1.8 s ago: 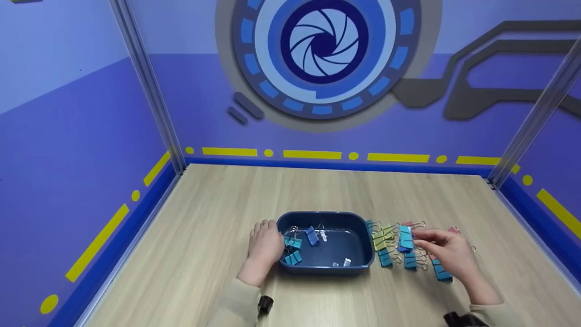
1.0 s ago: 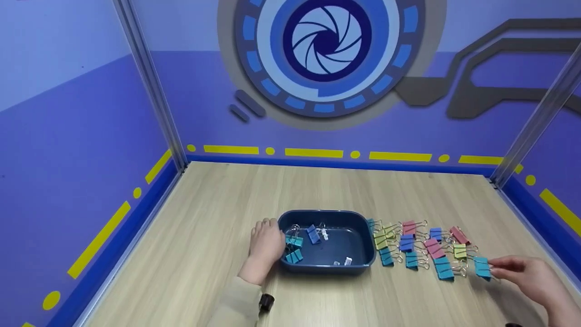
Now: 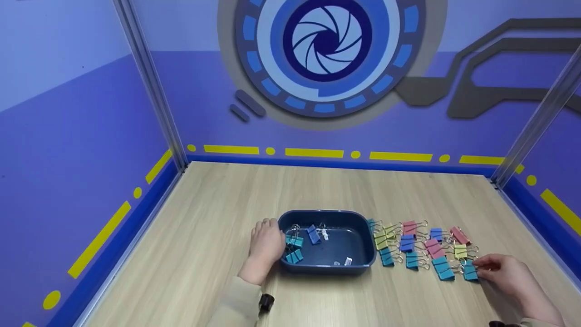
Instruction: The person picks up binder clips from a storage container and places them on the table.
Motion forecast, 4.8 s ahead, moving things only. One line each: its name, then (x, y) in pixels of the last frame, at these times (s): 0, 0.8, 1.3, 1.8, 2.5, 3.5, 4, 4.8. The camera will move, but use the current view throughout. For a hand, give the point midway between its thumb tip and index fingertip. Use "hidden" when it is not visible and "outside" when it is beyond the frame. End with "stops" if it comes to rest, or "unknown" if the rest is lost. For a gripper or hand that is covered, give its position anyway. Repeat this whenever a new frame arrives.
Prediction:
right hand: (477, 271) (438, 229) (383, 219) (344, 222) (326, 229) (318, 238) (319, 237) (330, 227)

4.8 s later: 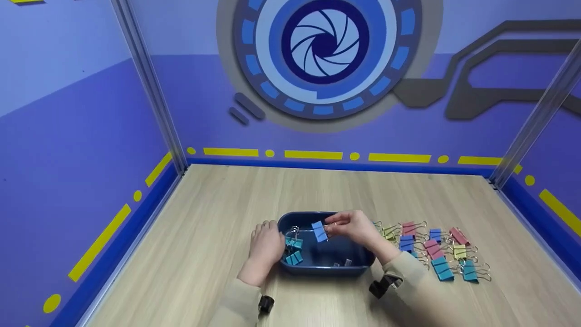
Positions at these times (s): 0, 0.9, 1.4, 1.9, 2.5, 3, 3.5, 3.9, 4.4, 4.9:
blue binder clip: (320, 232) (369, 239) (393, 266) (392, 277) (391, 276) (390, 275) (390, 275) hidden hidden hidden
right hand: (330, 228) (381, 236) (404, 263) (402, 274) (400, 274) (403, 250) (365, 228) (331, 228) (305, 237) (296, 247)

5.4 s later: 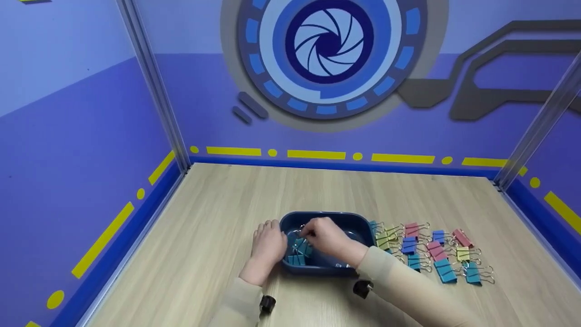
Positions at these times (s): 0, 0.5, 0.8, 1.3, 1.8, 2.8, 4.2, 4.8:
teal binder clip: (306, 247) (326, 243) (328, 247) (329, 248) (329, 247) (331, 245) (355, 236) (398, 254)
right hand: (306, 239) (334, 236) (335, 242) (336, 244) (335, 246) (337, 244) (364, 238) (407, 255)

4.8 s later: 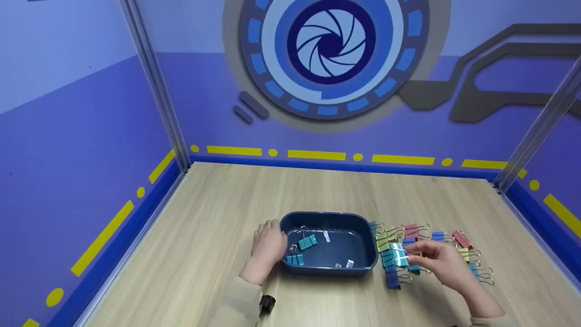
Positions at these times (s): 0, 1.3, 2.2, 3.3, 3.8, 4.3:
teal binder clip: (399, 254) (423, 283) stops
right hand: (407, 256) (431, 283) (431, 273) (336, 245) (303, 254) (298, 255)

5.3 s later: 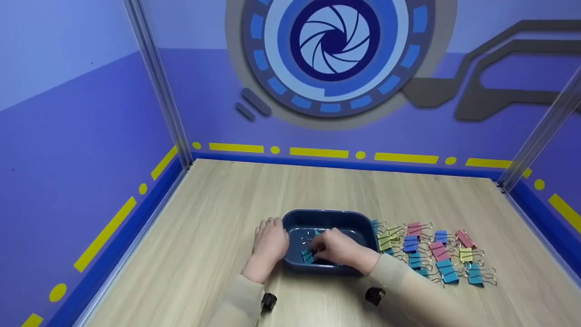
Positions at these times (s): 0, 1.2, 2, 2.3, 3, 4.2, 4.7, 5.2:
teal binder clip: (308, 257) (306, 243) (322, 229) (337, 229) (388, 243) (467, 296) (453, 287) (448, 281)
right hand: (315, 256) (313, 242) (333, 229) (349, 230) (400, 243) (474, 293) (460, 282) (454, 276)

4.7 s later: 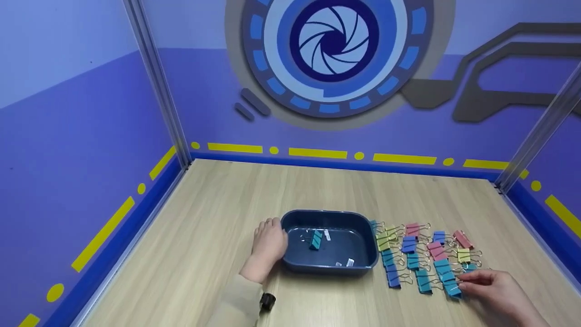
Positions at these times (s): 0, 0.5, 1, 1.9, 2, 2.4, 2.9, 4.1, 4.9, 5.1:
right hand: (458, 282) (452, 276) (451, 274) (394, 241) (384, 239) (353, 235) (325, 235) (325, 236) (323, 244) (323, 244)

